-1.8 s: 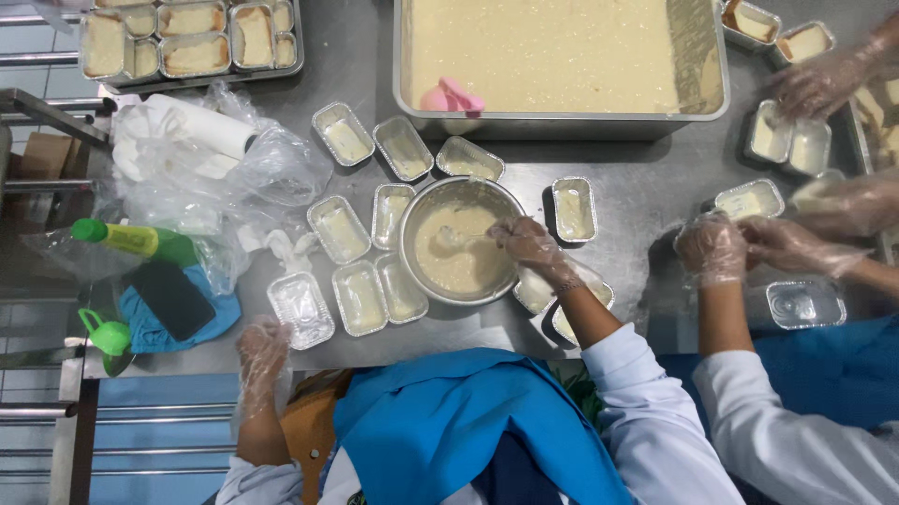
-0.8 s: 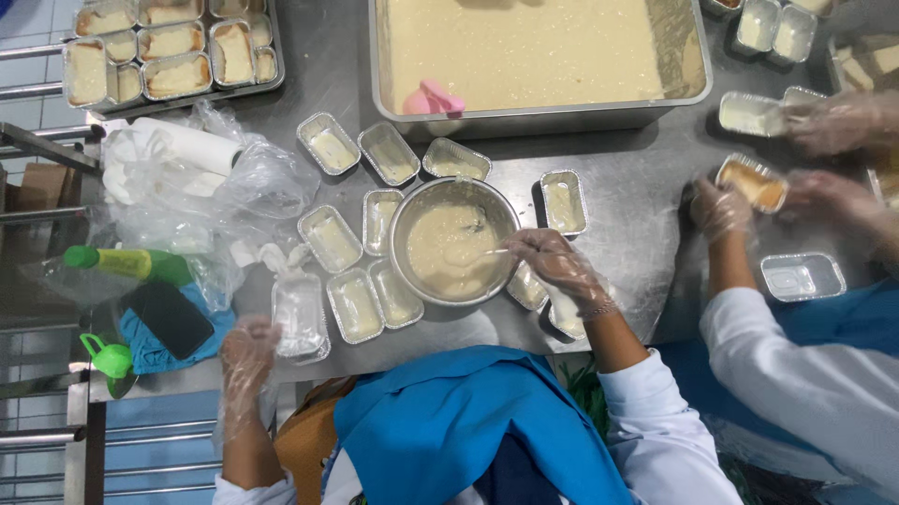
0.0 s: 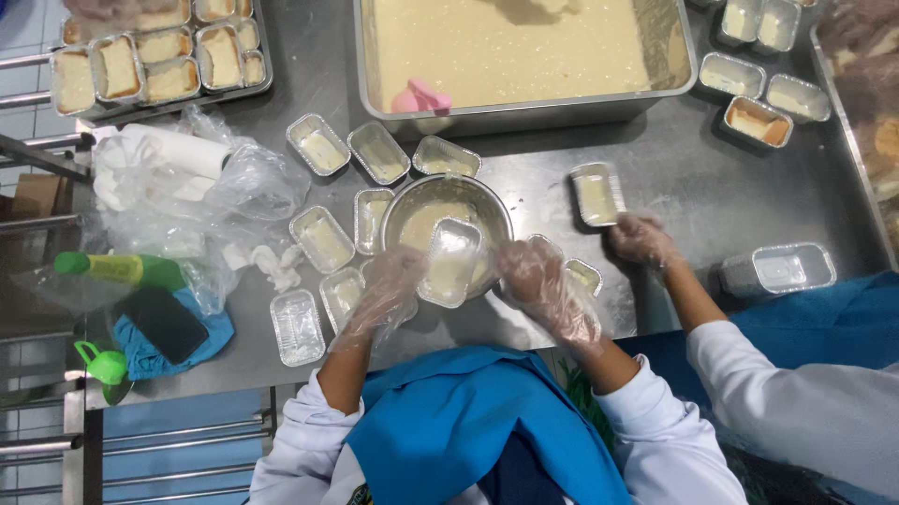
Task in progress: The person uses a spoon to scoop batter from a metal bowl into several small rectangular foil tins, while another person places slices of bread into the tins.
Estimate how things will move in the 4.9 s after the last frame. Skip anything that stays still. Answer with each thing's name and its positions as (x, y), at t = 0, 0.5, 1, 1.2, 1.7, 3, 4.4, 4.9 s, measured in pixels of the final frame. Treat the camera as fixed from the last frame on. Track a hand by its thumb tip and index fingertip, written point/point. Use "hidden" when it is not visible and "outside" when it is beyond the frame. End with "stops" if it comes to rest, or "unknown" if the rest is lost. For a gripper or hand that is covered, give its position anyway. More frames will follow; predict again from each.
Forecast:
metal spoon: (475, 252) (498, 259) (550, 251) hidden hidden (450, 233) (537, 230) hidden
rectangular foil tin: (449, 262) (466, 278) (506, 257) (548, 251) (588, 224) (711, 177) stops
rectangular foil tin: (296, 327) (296, 327) (296, 327) (296, 327) (296, 327) (352, 279) (497, 251) (549, 182)
left hand: (422, 265)/(420, 262) (437, 272)/(435, 269) (476, 253)/(477, 255) (529, 239)/(517, 252) (571, 243)/(574, 240) (332, 282)/(328, 280) (472, 251)/(473, 252) (534, 194)/(529, 189)
right hand: (499, 279)/(495, 250) (537, 253)/(518, 246) (571, 265)/(554, 267) (619, 235)/(611, 228) (623, 230)/(620, 223) (486, 230)/(479, 229) (558, 236)/(545, 228) (587, 214)/(584, 207)

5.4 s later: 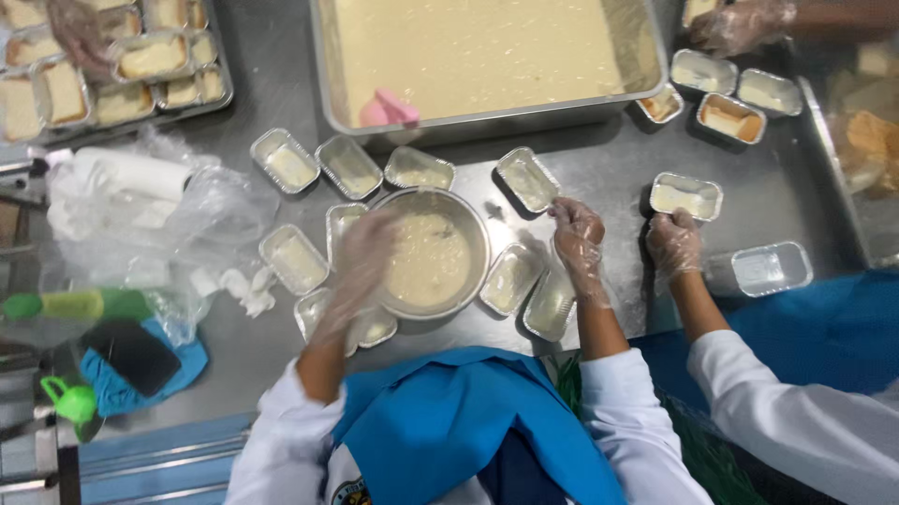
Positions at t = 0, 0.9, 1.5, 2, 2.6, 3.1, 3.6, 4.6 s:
rectangular foil tin: (284, 160) (284, 160) (284, 160) (284, 160) (297, 155) (345, 171) (390, 167) (390, 167)
rectangular foil tin: (419, 170) (419, 170) (419, 170) (419, 170) (422, 175) (531, 154) (551, 149) (573, 143)
left hand: (392, 232)/(396, 215) (255, 303)/(225, 296) (300, 297)/(296, 287) (299, 206)/(302, 197) (293, 171)/(284, 155) (331, 188)/(320, 173) (360, 185)/(364, 174) (277, 315)/(268, 306)
right hand: (560, 204)/(556, 200) (472, 238)/(470, 231) (513, 218)/(513, 214) (488, 179)/(482, 168) (466, 171)/(460, 155) (466, 166)/(467, 158) (512, 157)/(516, 137) (545, 286)/(549, 247)

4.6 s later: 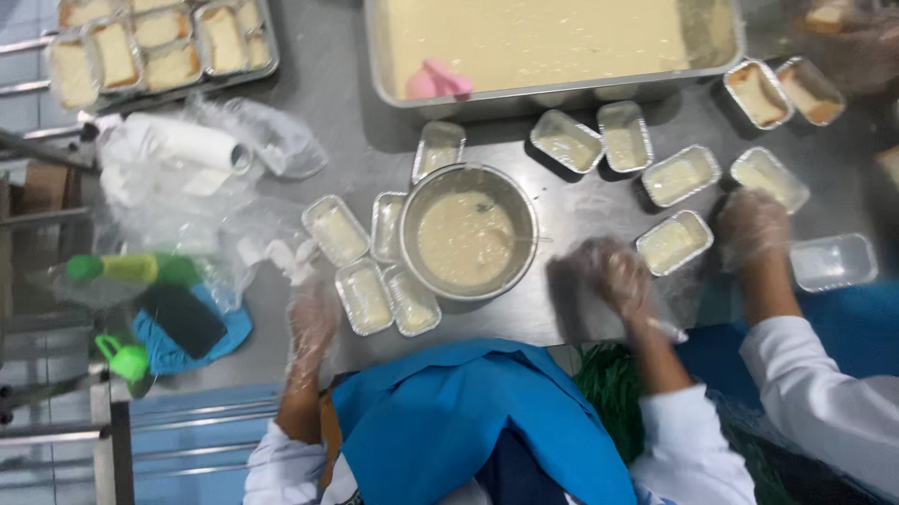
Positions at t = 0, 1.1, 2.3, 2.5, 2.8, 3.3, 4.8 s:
rectangular foil tin: (336, 229) (336, 229) (365, 338) (394, 343) (521, 330) (613, 171) (613, 171)
rectangular foil tin: (389, 226) (389, 226) (395, 254) (441, 308) (608, 319) (680, 192) (680, 192)
rectangular foil tin: (364, 296) (588, 283) (777, 167) stops
left hand: (330, 289)/(321, 279) (499, 326)/(517, 313) (349, 355)/(349, 346) (370, 353)/(372, 346) (486, 329)/(485, 325) (582, 296)/(579, 292) (446, 147)/(451, 143)
right hand: (595, 277)/(602, 238) (611, 303)/(631, 294) (411, 283)/(406, 299) (469, 318)/(464, 329) (612, 347)/(601, 344) (661, 260)/(647, 269) (600, 220)/(608, 214)

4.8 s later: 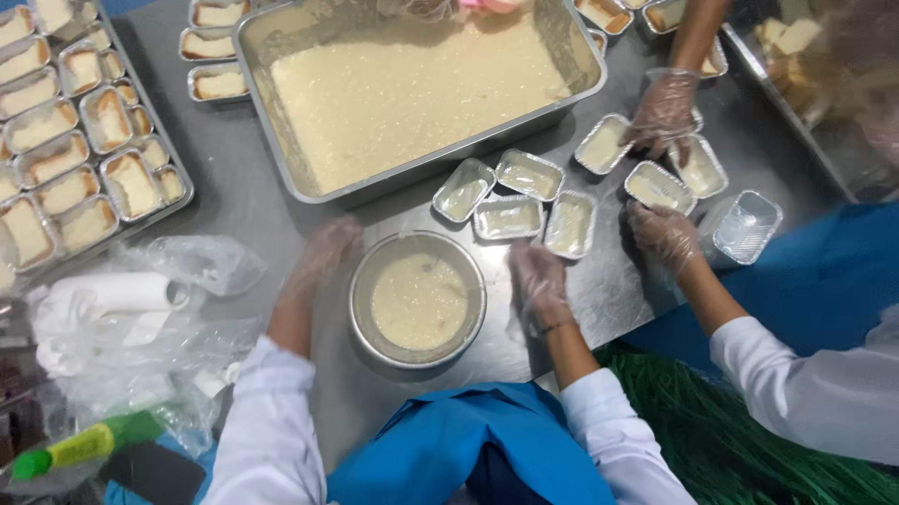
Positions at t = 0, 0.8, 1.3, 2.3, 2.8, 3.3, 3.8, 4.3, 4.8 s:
rectangular foil tin: (464, 189) (481, 166) (465, 166) stops
left hand: (349, 228)/(355, 220) (333, 346)/(335, 331) (337, 412)/(284, 388) (330, 437)/(283, 405) (329, 423)/(286, 385) (357, 368)/(321, 321) (391, 323)/(363, 276) (380, 318)/(341, 275) (356, 364)/(312, 318)
right hand: (512, 254)/(518, 245) (462, 219)/(442, 193) (361, 384)/(351, 336) (335, 433)/(315, 382) (321, 423)/(309, 372) (339, 370)/(345, 324) (397, 318)/(415, 278) (395, 301)/(410, 261) (342, 363)/(354, 321)

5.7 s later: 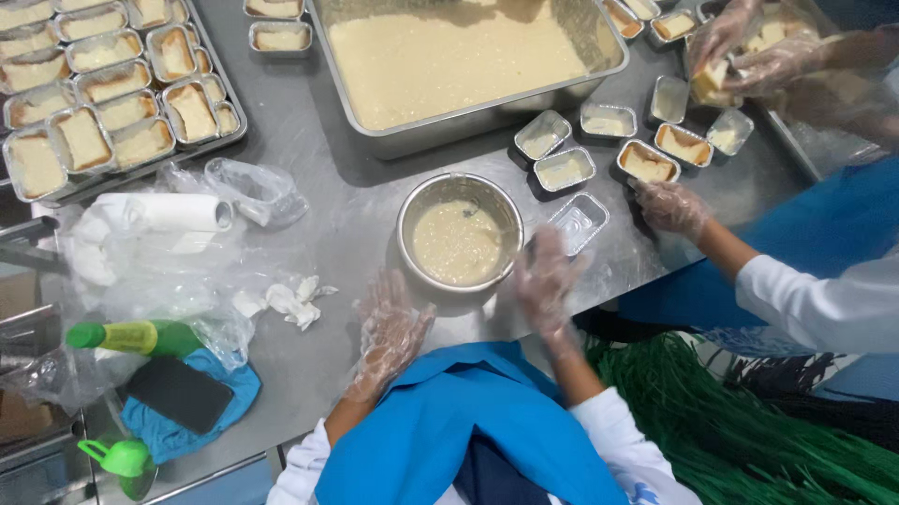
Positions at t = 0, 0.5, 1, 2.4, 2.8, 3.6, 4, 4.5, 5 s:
metal spoon: (485, 233) (485, 233) (485, 233) (445, 232) (463, 245) (586, 230) (585, 231) (453, 223) (447, 236)
stack of empty foil tins: (576, 224) (552, 285) (380, 332) (352, 322) stops
rectangular foil tin: hidden hidden hidden (345, 309) (423, 266) (539, 264) (556, 234) stops
left hand: (431, 308)/(395, 269) (428, 283)/(387, 260) (370, 352)/(341, 338) (334, 341)/(331, 344) (391, 290)/(389, 288) (504, 271)/(500, 275) (511, 283)/(505, 277) (329, 339)/(319, 353) (329, 316)/(327, 332)
right hand: (517, 250)/(546, 222) (565, 276)/(580, 257) (421, 344)/(411, 332) (464, 220)/(462, 225) (482, 238)/(476, 237) (611, 229)/(590, 224) (599, 239)/(593, 231) (462, 225)/(457, 211) (479, 227)/(472, 231)

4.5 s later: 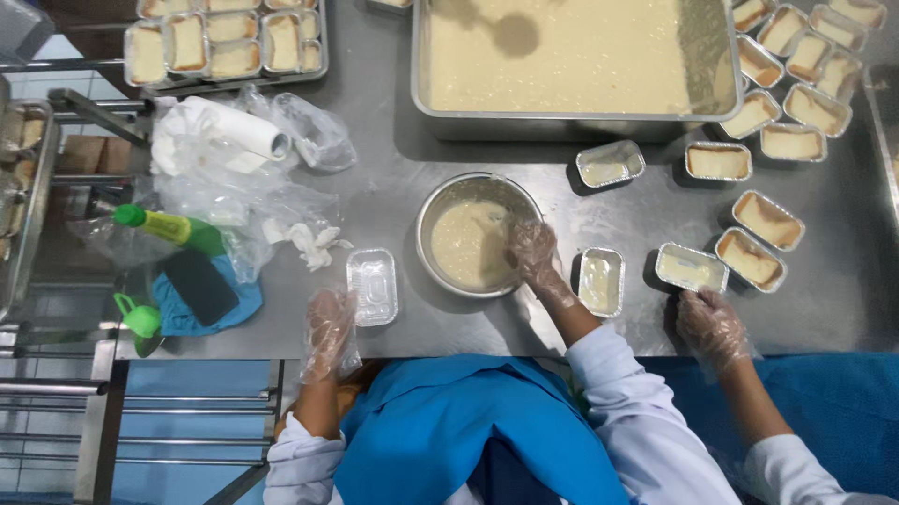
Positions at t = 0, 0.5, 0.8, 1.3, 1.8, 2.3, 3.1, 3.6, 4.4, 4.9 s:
metal spoon: (500, 229) (483, 239) (500, 258) (568, 281) hidden hidden (502, 249) (515, 245) (602, 299) hidden
rectangular foil tin: (600, 282) (600, 282) (600, 282) (600, 282) (600, 282) (670, 250) stops
rectangular foil tin: hidden (379, 269) (462, 269) (523, 284) (554, 312) (602, 251) stops
rectangular foil tin: hidden hidden hidden hidden hidden hidden hidden (386, 268) (546, 308) (555, 311)
left hand: (352, 292)/(340, 300) (356, 272)/(350, 285) (443, 263)/(437, 267) (492, 276)/(492, 274) (535, 315)/(540, 311) (355, 274)/(338, 267) (346, 283)/(338, 280) (363, 272)/(359, 275) (530, 290)/(525, 289) (537, 304)/(534, 298)
right hand: (513, 233)/(513, 218) (520, 242)/(513, 243) (524, 264)/(517, 261) (579, 285)/(581, 290) (612, 313)/(613, 300) (619, 233)/(615, 230) (519, 242)/(515, 246) (550, 247)/(542, 250) (624, 309)/(609, 297) (609, 344)/(604, 333)

